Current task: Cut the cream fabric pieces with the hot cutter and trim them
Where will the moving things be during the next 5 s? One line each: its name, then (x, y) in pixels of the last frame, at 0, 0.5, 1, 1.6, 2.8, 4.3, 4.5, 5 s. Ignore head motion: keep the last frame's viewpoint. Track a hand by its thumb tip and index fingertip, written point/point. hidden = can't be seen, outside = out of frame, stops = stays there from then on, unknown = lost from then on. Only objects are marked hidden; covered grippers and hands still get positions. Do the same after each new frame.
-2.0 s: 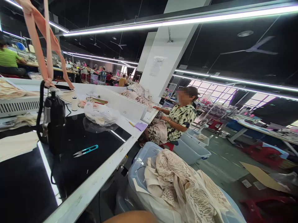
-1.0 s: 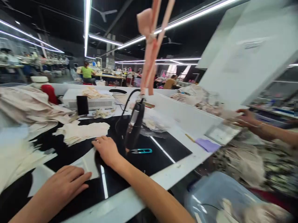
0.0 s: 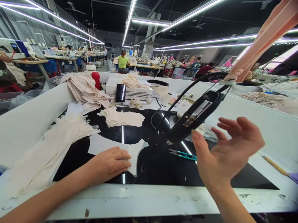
black handheld hot cutter: (196, 116) (186, 116) (185, 139) (175, 141) (175, 139) (172, 139) stops
curved cream fabric piece: (117, 149) (116, 149) (116, 150) (115, 150) (115, 149) (112, 151) stops
left hand: (127, 167)/(131, 167) (125, 171)/(129, 167) (131, 174)/(126, 178) (132, 172)/(130, 176) (128, 167)/(132, 172) (127, 174)/(128, 171) stops
right hand: (189, 131)/(233, 115) (171, 119)/(178, 114) (162, 146)/(171, 130) (153, 149)/(163, 132) (152, 147)/(163, 132) (151, 146)/(163, 132) (151, 146)/(163, 132) (152, 144)/(164, 130)

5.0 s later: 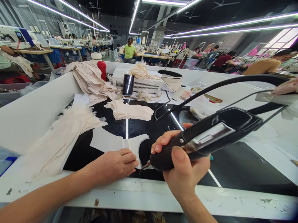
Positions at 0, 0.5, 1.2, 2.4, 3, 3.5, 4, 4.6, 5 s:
black handheld hot cutter: (205, 136) (201, 135) (201, 137) (197, 136) (195, 135) (195, 135) (189, 138) (212, 126) (212, 126)
curved cream fabric piece: (119, 144) (119, 144) (119, 143) (119, 144) (118, 144) (118, 144) (118, 144) (114, 145) (113, 146)
left hand: (135, 168)/(137, 164) (136, 168)/(137, 165) (136, 167)/(138, 163) (136, 168)/(137, 164) (135, 167)/(137, 164) (135, 168)/(137, 163) (135, 169)/(138, 167) (143, 170)/(145, 169) (152, 163)/(153, 159)
right hand: (172, 141)/(186, 126) (170, 140)/(184, 125) (167, 144)/(183, 127) (166, 141)/(181, 127) (163, 137)/(178, 128) (163, 139)/(177, 126) (160, 141)/(171, 136) (185, 124)/(198, 125) (182, 126)/(195, 127)

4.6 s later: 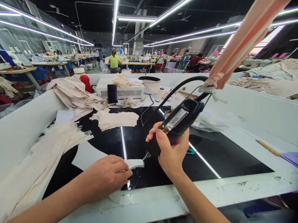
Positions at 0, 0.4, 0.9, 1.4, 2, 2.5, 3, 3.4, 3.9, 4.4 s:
left hand: (129, 179)/(132, 177) (140, 170)/(141, 165) (137, 169)/(139, 162) (136, 169)/(140, 162) (135, 169)/(139, 162) (131, 163)/(138, 161) (125, 164)/(133, 164) (123, 164)/(132, 165) (124, 165)/(132, 166) (122, 165)/(131, 167)
right hand: (155, 127)/(166, 126) (153, 129)/(165, 128) (153, 129)/(165, 124) (154, 127)/(166, 125) (154, 128)/(164, 125) (153, 132)/(164, 129) (153, 134)/(164, 129) (154, 133)/(164, 127) (153, 130)/(164, 122) (151, 128)/(162, 119)

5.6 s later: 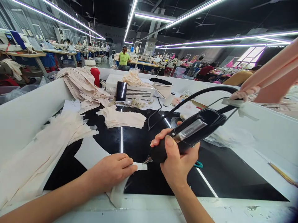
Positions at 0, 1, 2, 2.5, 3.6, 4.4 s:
black handheld hot cutter: (187, 133) (193, 140) (203, 155) (202, 159) (182, 141) (169, 133)
curved cream fabric piece: (101, 156) (100, 155) (106, 158) (107, 158) (109, 162) (109, 162)
left hand: (126, 168)/(136, 168) (127, 168)/(135, 168) (111, 173)/(125, 177) (115, 174)/(125, 174) (134, 206)/(137, 176) (134, 207)/(137, 177)
right hand: (165, 133)/(178, 126) (168, 140)/(180, 130) (169, 153)/(187, 148) (167, 155)/(188, 149) (155, 141)/(169, 137) (147, 136)/(158, 131)

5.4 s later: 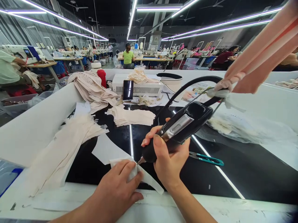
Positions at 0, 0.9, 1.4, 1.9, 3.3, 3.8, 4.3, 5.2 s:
black handheld hot cutter: (177, 130) (230, 147) (218, 146) (218, 150) hidden hidden (202, 151) (199, 142)
curved cream fabric piece: (121, 159) (132, 163) (125, 162) (126, 161) hidden hidden (136, 159) (127, 158)
left hand: (145, 195)/(142, 173) (133, 174)/(134, 170) (143, 177)/(152, 181) (141, 178)/(151, 179) unknown
right hand: (151, 133)/(165, 129) (189, 147)/(204, 132) (185, 148)/(197, 140) (183, 150)/(198, 142) unknown

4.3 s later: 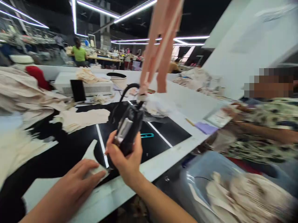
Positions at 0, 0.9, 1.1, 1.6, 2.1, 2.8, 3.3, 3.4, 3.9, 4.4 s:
black handheld hot cutter: (127, 131) (124, 125) (124, 123) (119, 125) (121, 125) (120, 125) (116, 121) stops
curved cream fabric piece: (89, 159) (82, 162) (81, 162) (82, 162) (84, 181) (87, 177) (87, 176) (87, 177) (89, 176) (82, 183)
left hand: (99, 183)/(109, 175) (94, 178)/(106, 170) (95, 179)/(106, 170) (95, 180)/(105, 170) (87, 169)/(95, 165) (93, 179)/(98, 167) (94, 179)/(99, 167) (94, 179)/(99, 167) (93, 179)/(98, 165) (88, 164)/(90, 163)
right hand: (99, 143)/(114, 134) (104, 133)/(116, 126) (104, 130)/(117, 123) (100, 131)/(114, 121) (100, 133)/(114, 123) (100, 133)/(113, 125) (97, 128)/(108, 122) (97, 127)/(108, 122) (95, 128)/(107, 122) (93, 128)/(107, 122)

